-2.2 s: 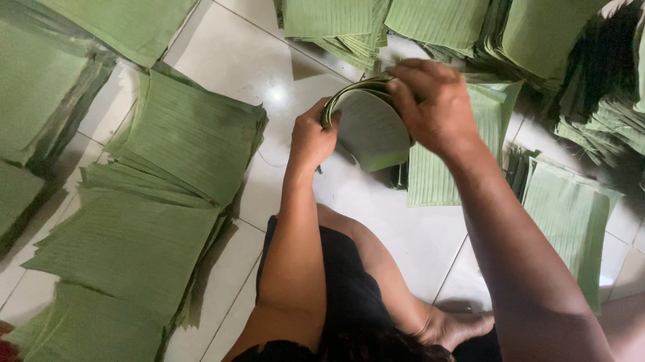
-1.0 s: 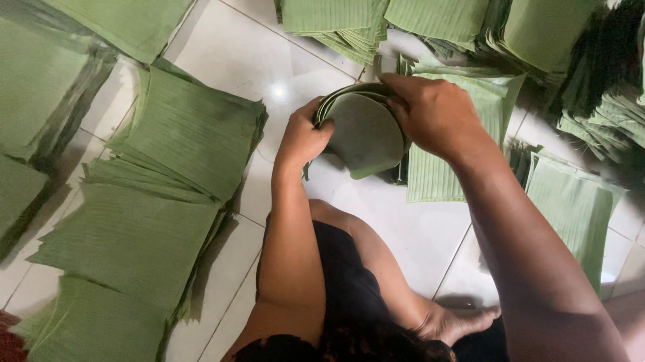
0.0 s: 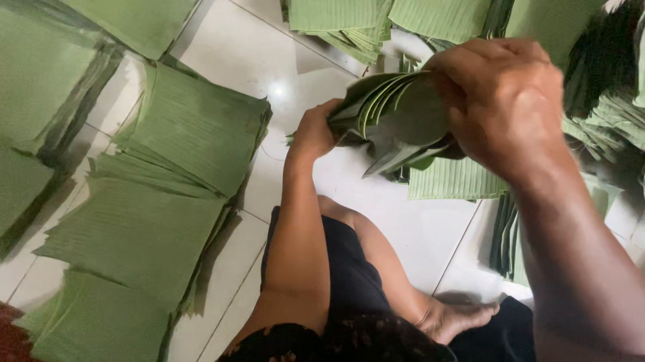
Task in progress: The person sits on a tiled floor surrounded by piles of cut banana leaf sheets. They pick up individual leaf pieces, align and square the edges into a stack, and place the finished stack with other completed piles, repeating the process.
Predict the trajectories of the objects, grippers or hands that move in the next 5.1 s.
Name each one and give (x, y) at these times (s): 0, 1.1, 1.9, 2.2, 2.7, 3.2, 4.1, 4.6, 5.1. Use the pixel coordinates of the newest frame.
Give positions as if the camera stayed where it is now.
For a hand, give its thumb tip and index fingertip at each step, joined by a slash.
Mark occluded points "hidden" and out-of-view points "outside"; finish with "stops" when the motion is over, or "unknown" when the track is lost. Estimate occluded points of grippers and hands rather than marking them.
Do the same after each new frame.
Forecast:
bundle of large banana leaf sheets: (403, 119) outside hidden hidden outside outside outside stops
thin bunch of banana leaf sheets: hidden hidden (473, 256) (479, 245) (469, 239) (470, 230) (490, 266) (505, 269) (499, 266)
left hand: (347, 129)/(347, 105) (310, 126)/(283, 86) (480, 245)/(488, 195) (441, 262)/(470, 208) (425, 272)/(475, 257) (448, 247)/(452, 244) (456, 243)/(458, 228) (444, 246)/(449, 234) (458, 248)/(463, 238)
right hand: (435, 72)/(432, 73) (575, 239)/(577, 208) (643, 324)/outside outside outside outside (549, 319)/(526, 281) (492, 281)/(492, 274) (518, 289)/(519, 269)

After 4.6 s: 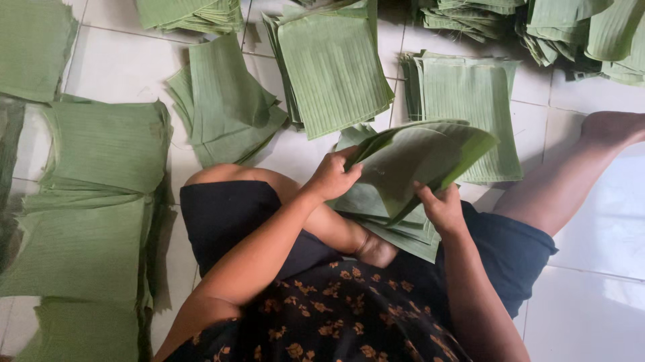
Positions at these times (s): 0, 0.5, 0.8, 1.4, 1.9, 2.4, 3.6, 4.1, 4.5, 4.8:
thin bunch of banana leaf sheets: (418, 166) (402, 162) (406, 163) (383, 164) (225, 209) (172, 191) (39, 237) stops
small banana leaf sheet: (224, 88) (224, 88) (224, 88) (224, 88) (224, 88) (224, 88) (224, 88) (217, 82) (98, 151) (57, 322)
left hand: (359, 167)/(363, 155) (364, 161)/(370, 153) (363, 167)/(366, 155) (362, 169)/(368, 156) (205, 235)/(206, 210) (181, 215)/(185, 205) (202, 123)/(191, 115) (212, 106)/(194, 101) (96, 186)/(90, 178) (40, 361)/(36, 361)
right hand: (418, 184)/(419, 178) (429, 177)/(428, 160) (417, 175)/(419, 166) (416, 181)/(412, 170) (306, 205)/(303, 189) (295, 151)/(290, 145) (275, 103)/(284, 83) (262, 93)/(260, 92) (261, 90)/(266, 70) (268, 95)/(277, 62)

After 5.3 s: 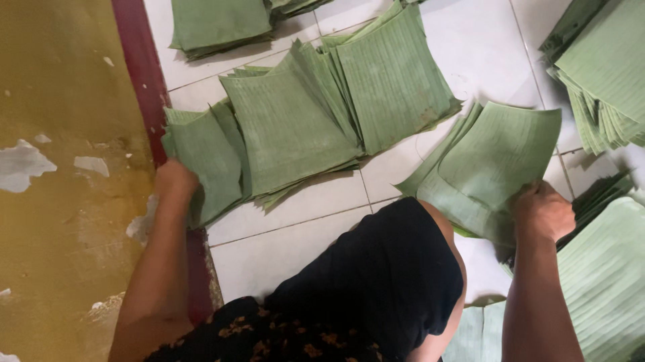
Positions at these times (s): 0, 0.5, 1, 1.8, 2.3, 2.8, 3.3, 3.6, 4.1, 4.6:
small banana leaf sheet: (207, 161) (213, 187) (213, 187) (213, 187) hidden hidden hidden hidden hidden hidden
pale square banana leaf sheet: (499, 156) (491, 133) (200, 118) (200, 164) stops
few small banana leaf sheets: (448, 201) (448, 201) (448, 201) (475, 172) (525, 193) (504, 189) (501, 191) (438, 119) (295, 122) (285, 130)
pale ribbed banana leaf sheet: hidden hidden hidden hidden hidden hidden outside (508, 190) (546, 244) (464, 260)
left hand: (182, 169)/(174, 161) (374, 171)/(346, 108) (174, 135)/(171, 121) (267, 142)/(252, 121) (470, 165)/(472, 151) (466, 158)/(473, 151) (480, 159)/(503, 147) (414, 92)/(413, 74) (260, 127)/(253, 120) (354, 198)/(353, 157)
right hand: (533, 185)/(536, 192) (561, 193)/(556, 184) (516, 188)/(515, 180) (489, 191)/(520, 190) (545, 219)/(548, 225) (526, 204)/(526, 201) (592, 200)/(593, 198) (523, 211)/(522, 212) (570, 275)/(589, 260) (501, 271)/(509, 255)

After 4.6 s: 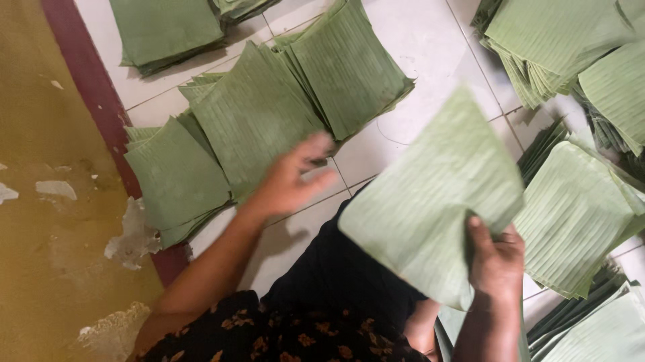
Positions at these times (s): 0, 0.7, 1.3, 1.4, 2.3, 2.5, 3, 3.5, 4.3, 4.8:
bundle of large banana leaf sheets: (453, 327) (453, 327) (453, 327) (453, 327) (467, 324) (487, 360) outside (548, 333) outside outside
pale ribbed banana leaf sheet: (438, 201) (179, 163) (176, 168) (174, 172) (205, 189) stops
left hand: (331, 177)/(324, 140) (146, 175)/(139, 161) (207, 208)/(196, 194) (225, 213)/(207, 192) (419, 276)/(422, 244) (462, 329)/(481, 308) (483, 348)/(488, 355) (517, 304)/(534, 288) (498, 299)/(513, 297) (505, 316)/(543, 317)
right hand: (475, 220)/(479, 205) (500, 271)/(499, 265) (519, 320)/(521, 311) (520, 330)/(521, 319) (494, 314)/(513, 313) (485, 333)/(497, 325) outside (513, 330)/(525, 325) outside outside

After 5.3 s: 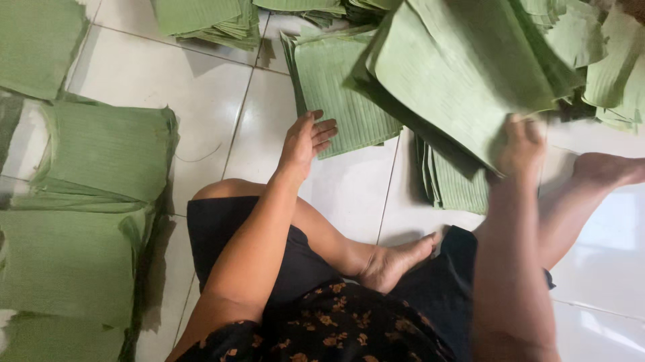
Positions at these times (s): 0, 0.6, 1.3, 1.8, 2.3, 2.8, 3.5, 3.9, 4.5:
bundle of large banana leaf sheets: (459, 75) (349, 85) (344, 91) (334, 81) stops
thick stack of banana leaf sheets: outside outside outside outside outside (340, 3) (416, 141) (434, 193) (401, 188)
left hand: (309, 114)/(323, 113) (332, 113)/(303, 102) (323, 114)/(299, 110) (306, 88)/(273, 66) (302, 78)/(276, 61) (309, 70)/(280, 54) (371, 164)/(397, 142) (388, 186)/(392, 173) (366, 176)/(368, 166)
right hand: (514, 112)/(513, 116) (374, 146)/(378, 137) (373, 106)/(388, 95) (323, 34)/outside (297, 18)/outside unknown

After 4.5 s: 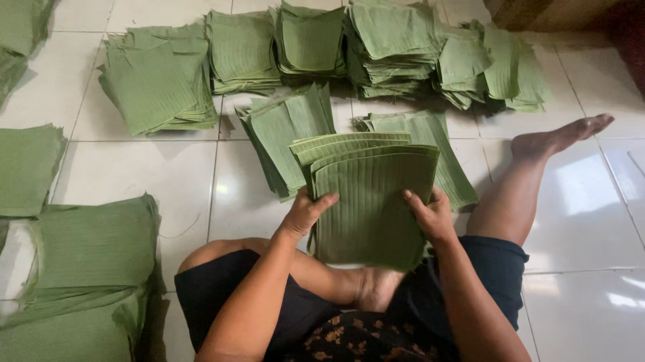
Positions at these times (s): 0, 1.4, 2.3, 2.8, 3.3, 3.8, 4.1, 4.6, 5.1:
thick stack of banana leaf sheets: (371, 201) (361, 187) (371, 193) (324, 198) (328, 200) (352, 185) (352, 189) (368, 186) (358, 186)
bunch of broad banana leaf sheets: hidden hidden (477, 89) (528, 109) (423, 160) (417, 153) stops
left hand: (338, 200)/(338, 191) (335, 188)/(330, 183) (329, 181)/(328, 176) (300, 189)/(303, 174) (300, 193)/(305, 178) (313, 187)/(313, 171) (325, 192)/(322, 171) (329, 192)/(328, 176) (328, 192)/(326, 179)
right hand: (400, 195)/(399, 191) (352, 146)/(355, 135) (572, 107)/(568, 57) (608, 132)/(602, 121) (446, 197)/(445, 194) (365, 221)/(371, 198) (362, 204)/(366, 191) (378, 194)/(378, 186) (373, 195)/(375, 187)

